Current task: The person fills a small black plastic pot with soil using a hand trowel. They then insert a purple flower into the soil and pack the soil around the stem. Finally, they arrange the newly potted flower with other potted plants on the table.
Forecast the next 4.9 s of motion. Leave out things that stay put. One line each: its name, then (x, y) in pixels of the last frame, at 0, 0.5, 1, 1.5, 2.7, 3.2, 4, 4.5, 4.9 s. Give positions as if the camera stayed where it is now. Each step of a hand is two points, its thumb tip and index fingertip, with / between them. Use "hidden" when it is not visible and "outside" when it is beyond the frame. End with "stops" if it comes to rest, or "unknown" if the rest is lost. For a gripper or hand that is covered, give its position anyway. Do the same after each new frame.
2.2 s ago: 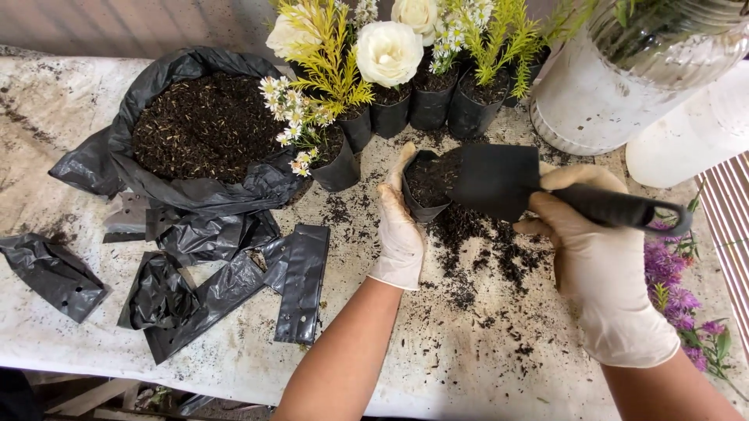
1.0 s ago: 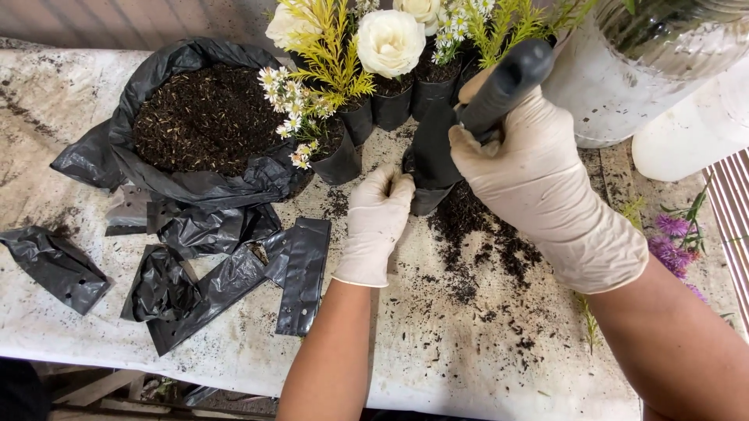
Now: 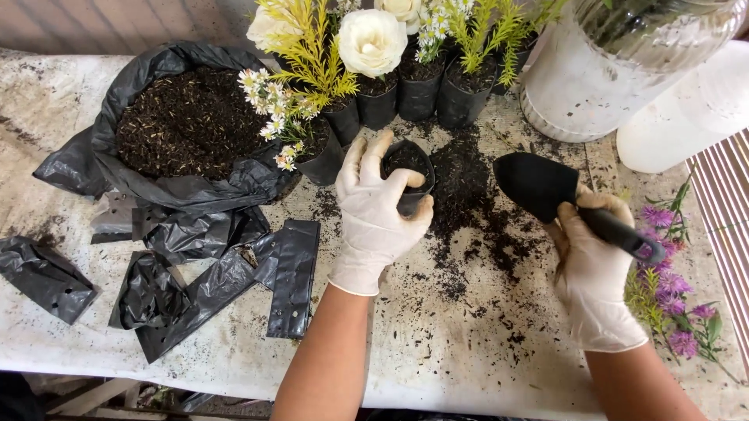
black hand trowel: (571, 205) (560, 217) (516, 178) (584, 239) (556, 185) (487, 190) (536, 224) (547, 187) (498, 191)
left hand: (426, 198)/(417, 190) (425, 188)/(422, 172) (346, 177)/(380, 137) (360, 189)/(378, 142) (354, 184)/(385, 142) (357, 183)/(385, 143) (360, 180)/(395, 134) (358, 183)/(388, 141) (359, 184)/(385, 141)
right hand: (564, 211)/(587, 206) (569, 224)/(582, 222) (509, 184)/(529, 174) (603, 233)/(610, 232) (570, 183)/(583, 183) (484, 198)/(497, 188) (546, 228)/(556, 227) (561, 197)/(572, 198) (485, 205)/(503, 201)

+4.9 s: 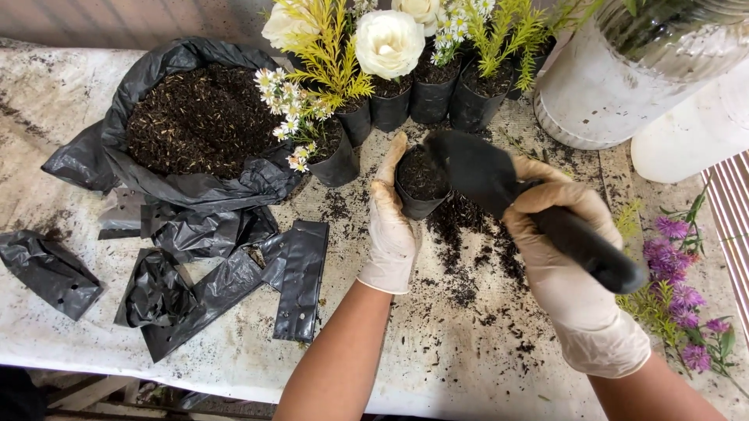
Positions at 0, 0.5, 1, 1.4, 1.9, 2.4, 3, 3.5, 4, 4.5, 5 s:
black hand trowel: (517, 196) (605, 246) (545, 234) (577, 216) (525, 194) (506, 206) (566, 197) (551, 225) (537, 194) (496, 204) (488, 206)
left hand: (372, 186)/(398, 143) (394, 194)/(427, 163) (377, 185)/(402, 144) (374, 185)/(402, 144) (375, 186)/(399, 142) (375, 188)/(400, 144) (414, 198)/(423, 149) (379, 182)/(414, 141) (375, 182)/(410, 147) stops
right hand: (503, 210)/(523, 207) (619, 242)/(634, 243) (551, 239)/(567, 236) (590, 225)/(605, 225) (521, 204)/(545, 201) (493, 215)/(513, 216) (559, 203)/(583, 201) (575, 229)/(582, 228) (530, 203)/(553, 201) (488, 217)/(503, 213) (479, 215)/(494, 210)

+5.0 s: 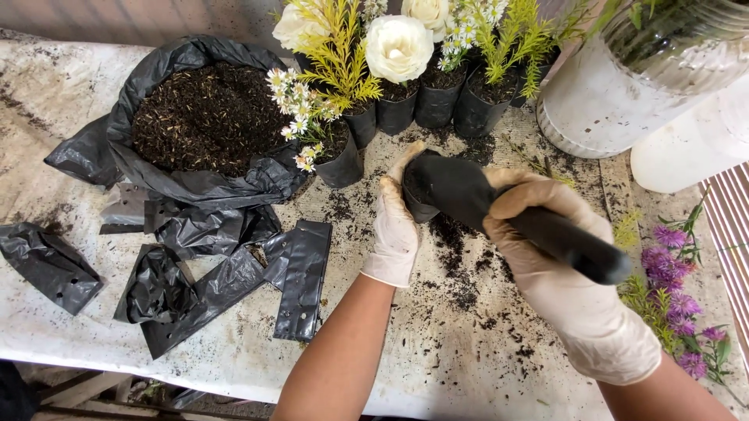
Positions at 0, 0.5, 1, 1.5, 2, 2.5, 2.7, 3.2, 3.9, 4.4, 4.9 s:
black hand trowel: (494, 207) (532, 199) (507, 239) stops
small black plastic pot: (419, 189) (427, 186) (426, 184) (431, 185) (426, 182) (428, 179) (427, 178) (427, 180) (420, 180) (411, 186) (431, 180)
thin wooden stick: hidden hidden (562, 210) (610, 164) (722, 146) (664, 93) (546, 110) (477, 121) (461, 175) (442, 179) (463, 110)
left hand: (381, 180)/(417, 150) (378, 181)/(415, 147) (378, 180)/(414, 146) (429, 180)/(413, 142) (458, 213)/(421, 146) (455, 203)/(420, 146) (455, 203)/(418, 146) (453, 203)/(420, 147) (453, 201)/(420, 151) (459, 194)/(428, 151) (448, 160)/(436, 146)
right hand: (485, 216)/(500, 211) (516, 224)/(528, 218) (564, 234)/(554, 211) (611, 196)/(584, 189) (681, 149)/(676, 155) (598, 93)/(589, 76) (513, 129)/(527, 100) (463, 149)/(461, 123) (445, 170)/(436, 166) (426, 173)/(416, 172) (446, 141)/(442, 130)

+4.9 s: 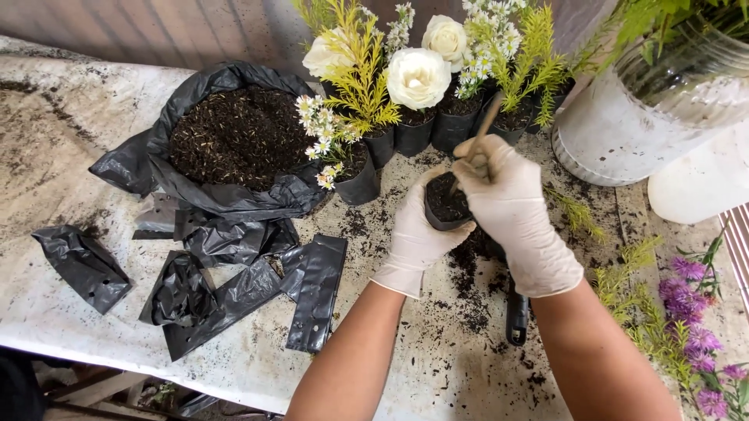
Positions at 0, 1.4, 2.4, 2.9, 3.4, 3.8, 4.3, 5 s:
small black plastic pot: (446, 202) (441, 200) (441, 202) (445, 205) (443, 218) stops
thin wooden stick: (479, 138) (564, 216) stops
purple flower sprig: (709, 363) (709, 363) (737, 294) (621, 164) (460, 144) (446, 145) (447, 150) (451, 159)
left hand: (464, 184)/(452, 170) (468, 222)/(442, 170) (465, 225)/(443, 172) (469, 229)/(434, 167) (451, 187)/(442, 160) (441, 188)/(432, 176) (441, 190)/(431, 177) (440, 194)/(431, 187)
right hand: (462, 166)/(458, 156) outside (712, 347)/(731, 344) (527, 233)/(534, 224) (439, 191)/(462, 171) (463, 206)/(469, 186) (473, 199)/(462, 175) (441, 213)/(450, 182)

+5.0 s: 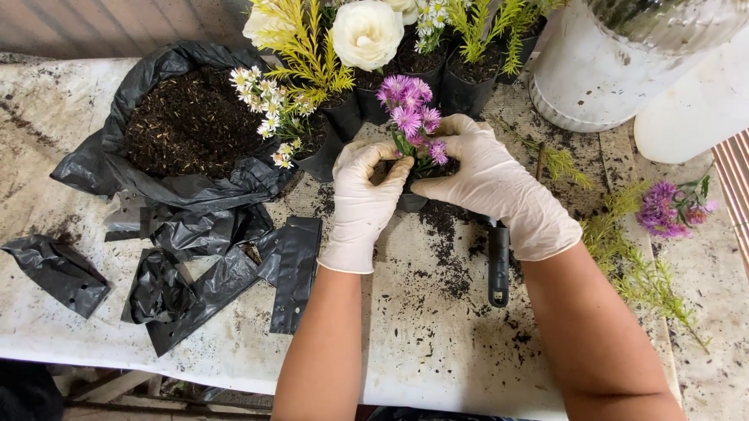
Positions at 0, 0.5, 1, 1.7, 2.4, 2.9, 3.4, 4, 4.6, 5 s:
small black plastic pot: (414, 185) (415, 186) (412, 187) (415, 189) (413, 188) (403, 188) (406, 186) (400, 191) (411, 188) (398, 177)
purple flower sprig: (412, 120) (414, 124) (406, 128) (408, 134) (406, 127) (405, 132) (408, 133) (404, 127) (422, 132) (410, 122)
left hand: (408, 160)/(396, 153) (404, 181)/(401, 163) (406, 176)/(405, 164) (409, 175)/(403, 170) (407, 175)/(406, 165) (380, 207)/(390, 188) (399, 203)/(399, 198) (399, 202)/(395, 199) (404, 197)/(399, 195) (417, 215)/(377, 166)
right hand: (407, 180)/(415, 146) (403, 176)/(417, 152) (409, 179)/(422, 160) (408, 181)/(416, 166) (415, 174)/(420, 152) (433, 195)/(410, 184) (419, 198)/(410, 189) (422, 192)/(406, 188) (423, 200)/(416, 192) (431, 180)/(413, 173)

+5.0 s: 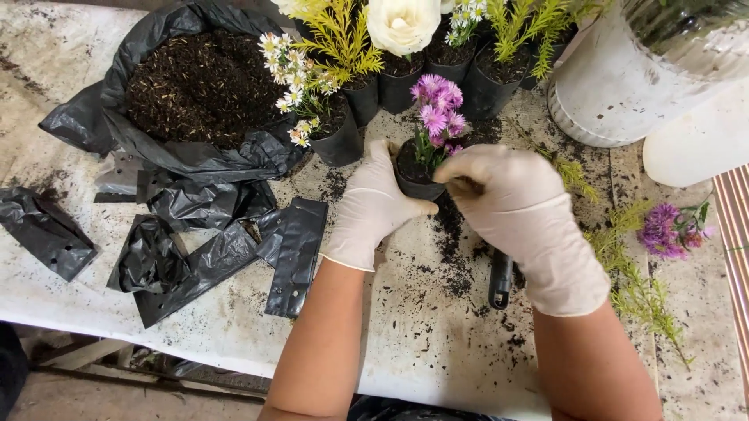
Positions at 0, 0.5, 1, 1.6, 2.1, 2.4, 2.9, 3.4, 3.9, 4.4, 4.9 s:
purple flower sprig: (438, 116) (444, 99) (447, 111) (453, 123) (455, 122) (449, 119) (435, 122) (439, 123) (434, 136) (436, 126) (424, 119)
left hand: (434, 211)/(397, 157) (414, 185)/(407, 131) (416, 179)/(411, 173) (414, 174)/(411, 174) (431, 197)/(392, 140) (437, 191)/(406, 131) (408, 175)/(399, 152) (419, 174)/(418, 160) (407, 177)/(404, 168) (420, 182)/(409, 161) (414, 181)/(394, 137)
right hand: (456, 177)/(440, 168) (462, 158)/(442, 138) (447, 170)/(432, 161) (445, 179)/(429, 167) (485, 166)/(461, 160) (463, 163)/(453, 146) (446, 157)/(441, 146) (443, 168)/(434, 157) (435, 177)/(422, 166) (450, 173)/(434, 163) (444, 166)/(435, 153)

